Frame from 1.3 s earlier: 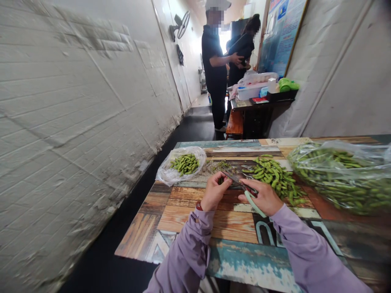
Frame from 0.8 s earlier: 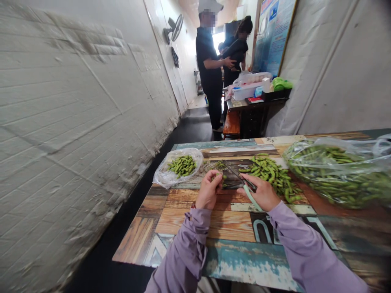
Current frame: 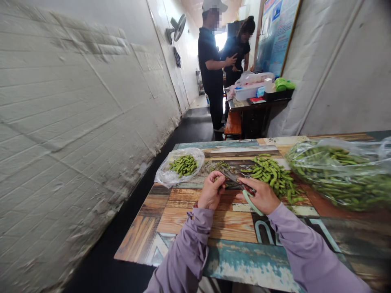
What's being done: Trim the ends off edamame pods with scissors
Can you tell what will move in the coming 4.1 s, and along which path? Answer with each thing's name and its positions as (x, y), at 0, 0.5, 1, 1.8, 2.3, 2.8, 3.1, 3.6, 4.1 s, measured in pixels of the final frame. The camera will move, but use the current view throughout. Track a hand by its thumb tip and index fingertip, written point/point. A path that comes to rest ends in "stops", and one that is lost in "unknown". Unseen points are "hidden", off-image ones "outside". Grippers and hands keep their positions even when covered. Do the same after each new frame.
scissors with mint green handles: (243, 188) (248, 186) (268, 169) (248, 180) (247, 186) (249, 182) (247, 183) (244, 185) (245, 186)
left hand: (227, 177)/(222, 178) (225, 175)/(222, 176) (259, 195)/(259, 197) (236, 176)/(232, 174) (235, 177)/(234, 179) (232, 174)/(228, 174) stops
right hand: (239, 195)/(237, 181) (242, 191)/(241, 177) (259, 171)/(261, 162) (245, 187)/(245, 172) (242, 194)/(240, 178) (243, 188)/(243, 175) (242, 189)/(242, 175) (240, 194)/(239, 177) (241, 193)/(239, 177)

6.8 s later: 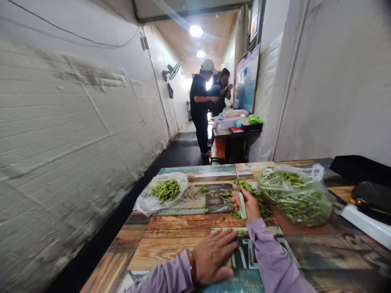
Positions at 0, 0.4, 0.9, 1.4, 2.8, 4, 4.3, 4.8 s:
scissors with mint green handles: (240, 194) (237, 194) (236, 194) (235, 195) (227, 204) (221, 210) (221, 210) (225, 207)
handful of green edamame pods: hidden hidden hidden (218, 209) (213, 208) (203, 206) (203, 206) (200, 202)
left hand: (233, 278)/(241, 246) (230, 221)/(235, 213) (236, 223)/(234, 224) (217, 211)/(216, 211) (214, 206)/(210, 206) (210, 203)/(213, 206) (210, 204)/(212, 207) (206, 200)/(205, 199)
right hand: (232, 194)/(233, 187) (228, 197)/(230, 188) (228, 196)/(229, 187) (226, 198)/(228, 189) (221, 209)/(224, 196) (219, 219)/(217, 203) (218, 220)/(217, 205) (220, 211)/(220, 199)

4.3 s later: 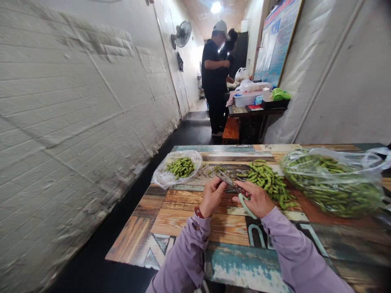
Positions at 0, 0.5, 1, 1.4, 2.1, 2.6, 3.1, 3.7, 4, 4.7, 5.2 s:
scissors with mint green handles: (238, 190) (243, 187) (240, 190) (238, 191) (237, 190) (238, 190) (244, 184) (257, 175) (255, 177) (244, 184) (242, 190)
handful of green edamame pods: (219, 184) (216, 180) (217, 179) (219, 182) (219, 181) (220, 183) (221, 180) hidden hidden (227, 179) (223, 181)
left hand: (227, 183)/(229, 186) (224, 179)/(222, 178) (218, 178)/(216, 177) (220, 179)/(217, 178) (222, 180)/(219, 179) (224, 181)/(220, 180) (221, 178)/(219, 180) (257, 205)/(257, 207) (262, 215)/(264, 213) (228, 178)/(230, 176) (229, 181)/(228, 182)
right hand: (235, 199)/(234, 184) (238, 191)/(237, 179) (235, 197)/(235, 182) (234, 199)/(233, 184) (233, 199)/(233, 184) (234, 198)/(233, 184) (239, 190)/(240, 176) (250, 179)/(255, 167) (247, 180)/(252, 169) (239, 190)/(241, 176) (237, 198)/(235, 181)

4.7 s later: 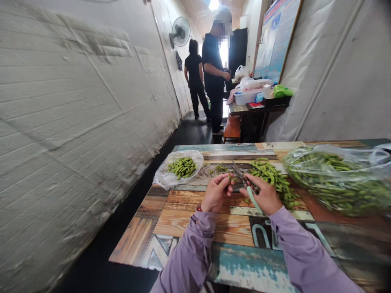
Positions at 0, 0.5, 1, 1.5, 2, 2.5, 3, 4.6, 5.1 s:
scissors with mint green handles: (247, 183) (244, 189) (244, 189) (247, 186) (244, 187) (242, 188) (241, 188) (264, 173) (258, 178)
handful of green edamame pods: (229, 179) (225, 181) (225, 181) (220, 180) (225, 179) (223, 181) (223, 181) hidden (233, 177)
left hand: (230, 178)/(233, 175) (231, 181)/(230, 181) (232, 181)/(230, 183) (232, 180)/(227, 179) (227, 178)/(223, 176) (229, 179)/(224, 179) (229, 179)/(224, 180) (264, 202)/(265, 204) (236, 179)/(234, 180)
right hand: (242, 190)/(243, 176) (240, 198)/(238, 181) (239, 199)/(237, 183) (242, 191)/(241, 179) (240, 194)/(238, 179) (238, 197)/(236, 182) (238, 197)/(237, 181) (257, 176)/(257, 165) (251, 180)/(252, 169)

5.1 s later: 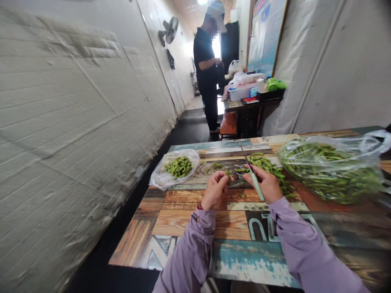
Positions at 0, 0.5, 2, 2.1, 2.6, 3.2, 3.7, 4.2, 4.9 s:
scissors with mint green handles: (252, 173) (242, 182) (241, 183) (243, 178) (240, 183) (240, 183) (264, 167) stops
handful of green edamame pods: (227, 174) (216, 175) (216, 174) (219, 174) (219, 173) (221, 175) (213, 181) hidden hidden
left hand: (230, 176)/(228, 177) (224, 173)/(222, 173) (224, 174)/(220, 175) (219, 172)/(216, 174) (220, 173)/(216, 174) (223, 173)/(219, 175) (214, 172)/(215, 173) (245, 198)/(247, 199) (248, 184)/(250, 186)
right hand: (245, 176)/(246, 165) (236, 189)/(235, 175) (236, 188)/(235, 176) (237, 185)/(238, 173) (235, 190)/(235, 175) (235, 189)/(235, 176) (254, 170)/(256, 160) stops

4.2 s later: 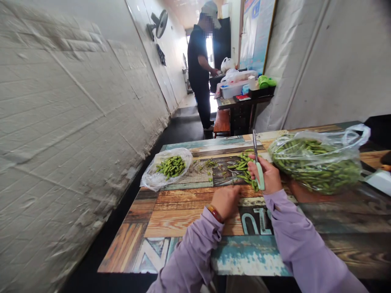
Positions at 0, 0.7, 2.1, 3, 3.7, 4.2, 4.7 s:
scissors with mint green handles: (257, 161) (254, 162) (233, 181) (234, 178) (232, 179) (235, 178) (242, 173)
left hand: (238, 195)/(240, 195) (240, 181)/(242, 183) (220, 175)/(221, 174) (209, 170)/(206, 171) (216, 173)/(211, 174) (209, 172)/(208, 173) (209, 172)/(207, 173)
right hand: (248, 164)/(249, 157) (246, 164)/(246, 157) (229, 190)/(227, 175) (229, 186)/(229, 172) (227, 188)/(227, 174) (229, 185)/(229, 172) unknown

